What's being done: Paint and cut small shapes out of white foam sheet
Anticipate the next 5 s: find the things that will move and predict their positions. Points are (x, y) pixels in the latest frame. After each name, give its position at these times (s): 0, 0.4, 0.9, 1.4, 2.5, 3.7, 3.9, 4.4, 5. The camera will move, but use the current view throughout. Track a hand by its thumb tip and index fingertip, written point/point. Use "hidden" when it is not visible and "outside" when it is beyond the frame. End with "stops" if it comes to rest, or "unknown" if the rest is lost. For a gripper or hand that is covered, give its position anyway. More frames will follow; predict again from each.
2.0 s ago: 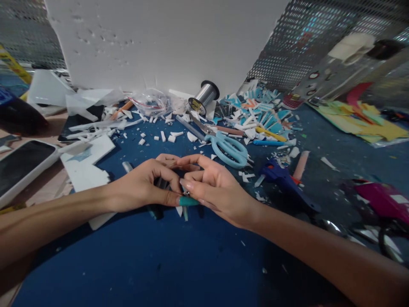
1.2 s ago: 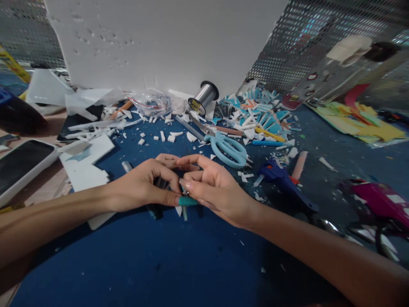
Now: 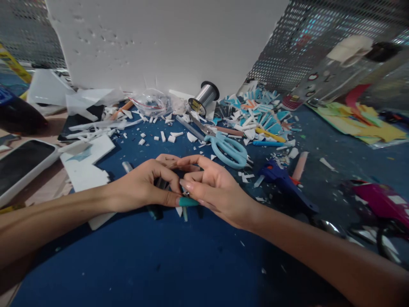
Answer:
left hand: (187, 202)/(177, 208) (187, 202)/(175, 208) (187, 201)/(177, 207) (188, 202)/(176, 208) (187, 203)/(177, 208) (188, 203)/(182, 204) (187, 203)/(184, 202) (187, 202)/(185, 198) (189, 201)/(190, 195)
right hand: (179, 186)/(178, 168) (178, 186)/(179, 168) (178, 182)/(177, 168) (178, 185)/(178, 168) (179, 186)/(178, 168) (181, 178)/(180, 167) (181, 174)/(181, 165) (182, 169)/(184, 163) (182, 169)/(184, 163)

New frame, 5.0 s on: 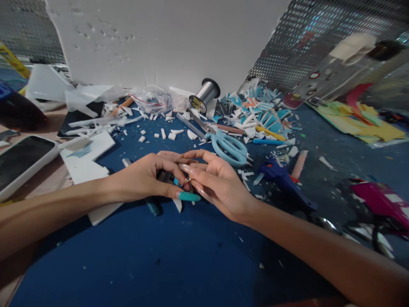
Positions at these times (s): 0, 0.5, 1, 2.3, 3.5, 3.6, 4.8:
left hand: (190, 197)/(191, 191) (188, 201)/(182, 199) stops

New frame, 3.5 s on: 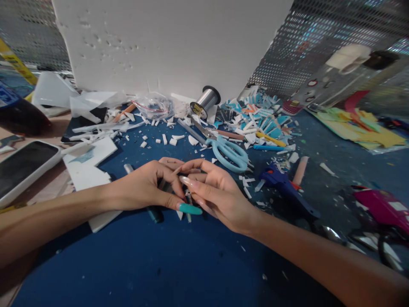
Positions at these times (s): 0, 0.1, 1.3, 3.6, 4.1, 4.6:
small teal and white foam craft piece: (188, 196) (188, 196) (188, 196) (183, 177) stops
left hand: (190, 211)/(183, 206) (189, 210)/(182, 206) (190, 210)/(183, 206) (184, 174)/(176, 172) stops

